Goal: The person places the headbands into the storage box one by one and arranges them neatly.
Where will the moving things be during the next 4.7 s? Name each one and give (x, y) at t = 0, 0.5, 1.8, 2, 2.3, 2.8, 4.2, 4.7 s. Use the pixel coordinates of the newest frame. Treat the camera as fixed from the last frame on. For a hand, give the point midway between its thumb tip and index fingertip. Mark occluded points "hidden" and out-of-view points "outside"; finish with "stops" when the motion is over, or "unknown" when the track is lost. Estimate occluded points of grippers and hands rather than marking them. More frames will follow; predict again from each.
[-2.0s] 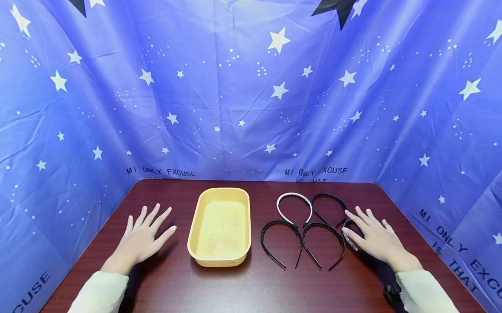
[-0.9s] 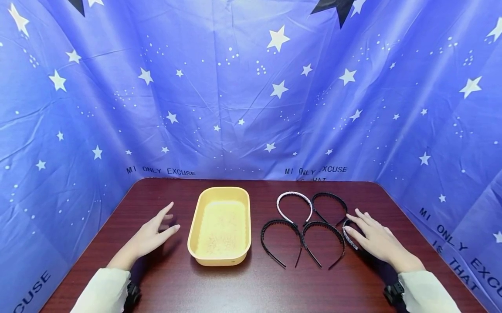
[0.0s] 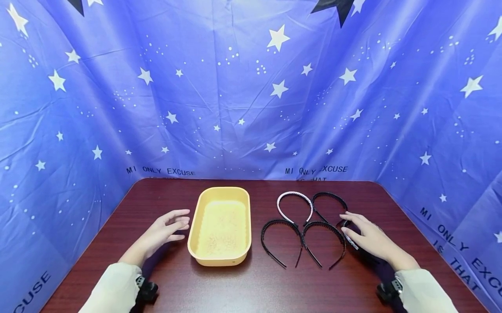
right hand: (346, 223) (340, 221) (307, 223) (302, 223) (297, 222) (294, 225) (295, 220) (293, 214)

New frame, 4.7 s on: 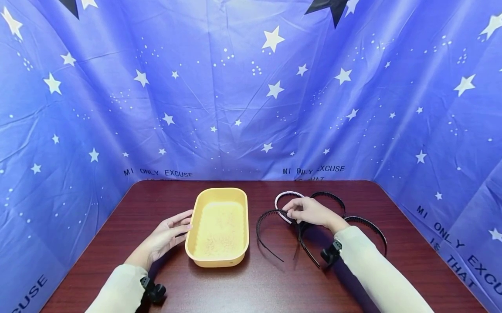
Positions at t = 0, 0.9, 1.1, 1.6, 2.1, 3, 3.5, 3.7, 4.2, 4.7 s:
black toothed headband: (278, 232) (262, 222) (256, 220) (238, 218) (228, 217) (218, 225) (217, 230) stops
right hand: (290, 214) (276, 204) (269, 203) (252, 202) (240, 201) (230, 208) (228, 212) stops

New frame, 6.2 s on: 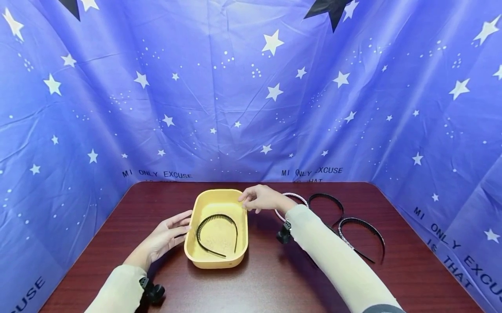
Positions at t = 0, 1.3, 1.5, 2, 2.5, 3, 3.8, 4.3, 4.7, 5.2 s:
black toothed headband: (321, 243) (321, 243) (321, 243) (321, 243) (321, 243) (321, 243) (321, 243) (322, 243) (320, 242) (312, 235)
right hand: (245, 205) (289, 212) (296, 215) (314, 222) (332, 225) (338, 229) (336, 230) (336, 228) (333, 226) (325, 219)

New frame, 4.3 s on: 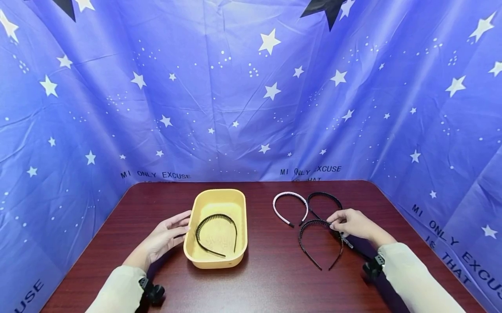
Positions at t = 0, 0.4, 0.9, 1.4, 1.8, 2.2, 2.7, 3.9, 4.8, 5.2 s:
black toothed headband: (321, 242) (319, 241) (311, 233) (296, 228) (282, 224) (270, 221) (253, 221) (220, 223) (216, 229) (216, 231)
right hand: (334, 226) (332, 224) (323, 218) (308, 210) (294, 206) (281, 203) (264, 202) (232, 205) (226, 210) (226, 212)

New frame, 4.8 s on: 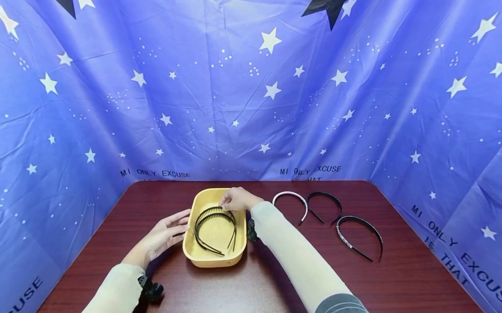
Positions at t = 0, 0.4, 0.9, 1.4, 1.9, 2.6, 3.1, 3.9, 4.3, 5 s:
right hand: (225, 209) (225, 211) (225, 212) (225, 212) (224, 211) (223, 209) (228, 211) (248, 213) (261, 214) (287, 211)

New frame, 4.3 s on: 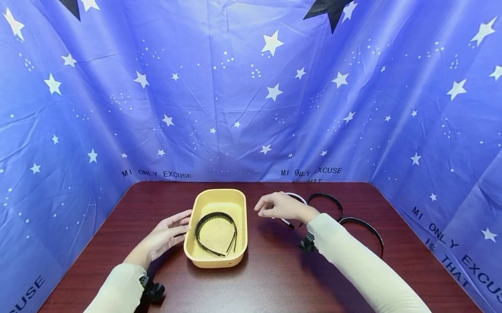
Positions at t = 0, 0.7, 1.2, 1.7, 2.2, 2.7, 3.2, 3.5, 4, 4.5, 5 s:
right hand: (262, 215) (288, 212) (312, 213) (334, 212) (355, 212) (364, 217) (367, 222) (366, 224) stops

